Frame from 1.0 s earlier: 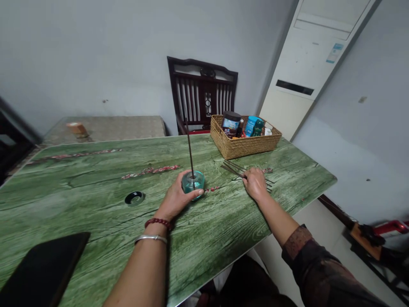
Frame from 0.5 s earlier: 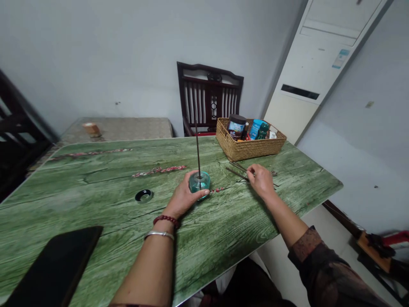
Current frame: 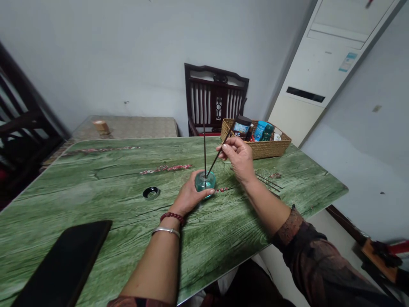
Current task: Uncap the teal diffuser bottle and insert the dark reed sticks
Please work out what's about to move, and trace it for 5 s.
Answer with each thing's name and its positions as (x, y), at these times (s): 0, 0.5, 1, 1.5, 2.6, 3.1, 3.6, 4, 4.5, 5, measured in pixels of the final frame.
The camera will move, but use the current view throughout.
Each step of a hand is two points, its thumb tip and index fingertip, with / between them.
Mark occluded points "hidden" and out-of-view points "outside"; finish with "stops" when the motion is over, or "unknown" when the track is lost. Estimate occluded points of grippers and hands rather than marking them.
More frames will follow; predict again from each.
dark reed stick: (221, 148) (208, 140) hidden hidden hidden hidden hidden hidden hidden hidden
dark reed stick: hidden (257, 183) (253, 181) (253, 181) (251, 185) (240, 133) (207, 151) hidden hidden hidden
dark reed stick: hidden hidden hidden hidden hidden hidden hidden (255, 180) (253, 184) (251, 161)
right hand: (222, 143)/(224, 145) (215, 167)/(215, 167) (254, 184)/(252, 182) (254, 185)/(253, 185) (255, 185)/(253, 187) (229, 144)/(231, 143) (207, 164)/(207, 162) (259, 176)/(255, 176) (253, 185)/(253, 185) (252, 164)/(250, 161)

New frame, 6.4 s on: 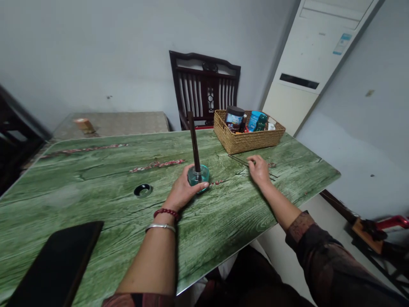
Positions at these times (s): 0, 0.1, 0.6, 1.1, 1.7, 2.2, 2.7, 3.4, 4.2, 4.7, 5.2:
dark reed stick: (252, 168) (252, 168) (250, 171) (241, 150) (209, 134) (197, 149) hidden hidden hidden hidden hidden
dark reed stick: hidden hidden hidden hidden (256, 167) (256, 167) (254, 166) (243, 142) (213, 132) (198, 146) hidden
right hand: (246, 162)/(241, 161) (254, 164)/(250, 162) (249, 170)/(248, 169) (241, 153)/(240, 150) (205, 137)/(209, 134) (198, 159)/(197, 156) (255, 163)/(253, 160) (242, 146)/(238, 143) (205, 140)/(206, 139) (197, 158)/(196, 156) (219, 162)/(218, 160)

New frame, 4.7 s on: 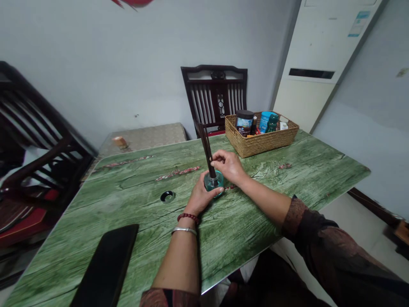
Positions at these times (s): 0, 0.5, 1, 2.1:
teal glass diffuser bottle: (213, 182) (213, 182) (213, 181) (198, 154)
bunch of dark reed sticks: (207, 155) (207, 155) (206, 150) (194, 127)
left hand: (223, 188)/(213, 172) (223, 189)/(211, 172) (222, 186)/(210, 172) (204, 156)/(194, 148)
right hand: (211, 163)/(211, 162) (233, 165)/(231, 163) (235, 172)/(231, 170) (232, 174)/(229, 173)

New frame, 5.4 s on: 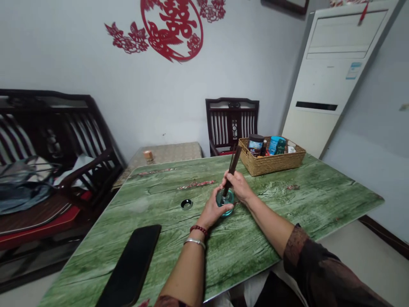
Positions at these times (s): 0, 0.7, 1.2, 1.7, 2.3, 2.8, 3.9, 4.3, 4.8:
silver ring cap: (187, 204) (187, 204) (193, 196) (199, 187) (215, 186) (226, 192) stops
bunch of dark reed sticks: (233, 169) (273, 188) (279, 189) (279, 186) stops
left hand: (233, 205)/(225, 187) (229, 204)/(225, 187) (194, 206)/(196, 197) (195, 182)/(196, 180) (217, 191)/(211, 185) (228, 200)/(220, 191) (227, 198)/(220, 187) (228, 198)/(223, 185) (228, 197)/(225, 186)
right hand: (226, 173)/(225, 175) (271, 188)/(270, 188) (271, 189)/(273, 187) (244, 199)/(241, 188) (220, 215)/(221, 193) stops

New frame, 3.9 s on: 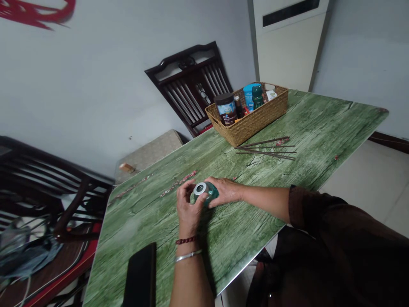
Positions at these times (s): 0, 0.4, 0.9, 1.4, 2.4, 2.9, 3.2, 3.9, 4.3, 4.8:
left hand: (206, 192)/(195, 183) (206, 193)/(197, 179) (204, 194)/(200, 180) (207, 195)/(198, 185) (207, 196)/(199, 183) (217, 202)/(205, 179) stops
right hand: (209, 208)/(202, 186) (208, 208)/(203, 186) (207, 209)/(203, 187) (207, 211)/(201, 186) (207, 210)/(199, 184) (206, 194)/(194, 195) (206, 190)/(194, 193) (204, 195)/(197, 192) (196, 199)/(198, 183) (206, 193)/(196, 192)

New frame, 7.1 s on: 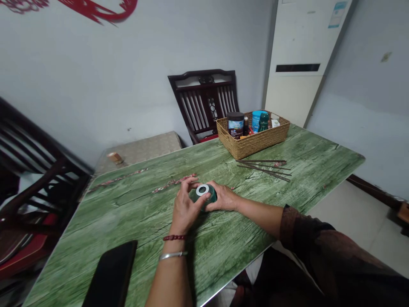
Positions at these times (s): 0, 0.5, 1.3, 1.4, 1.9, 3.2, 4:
silver ring cap: (203, 189) (203, 186) (201, 182) (201, 182) (201, 182) (200, 183) (180, 186)
left hand: (210, 193)/(198, 180) (207, 191)/(203, 181) (201, 206)/(185, 223) (202, 206)/(186, 222) (195, 183)/(181, 172) (191, 185)/(188, 171) (189, 187)/(177, 181)
right hand: (204, 211)/(204, 189) (204, 206)/(204, 184) (221, 190)/(236, 195) (220, 193)/(236, 197) (205, 203)/(208, 181) (199, 207)/(200, 184) (199, 207)/(201, 184)

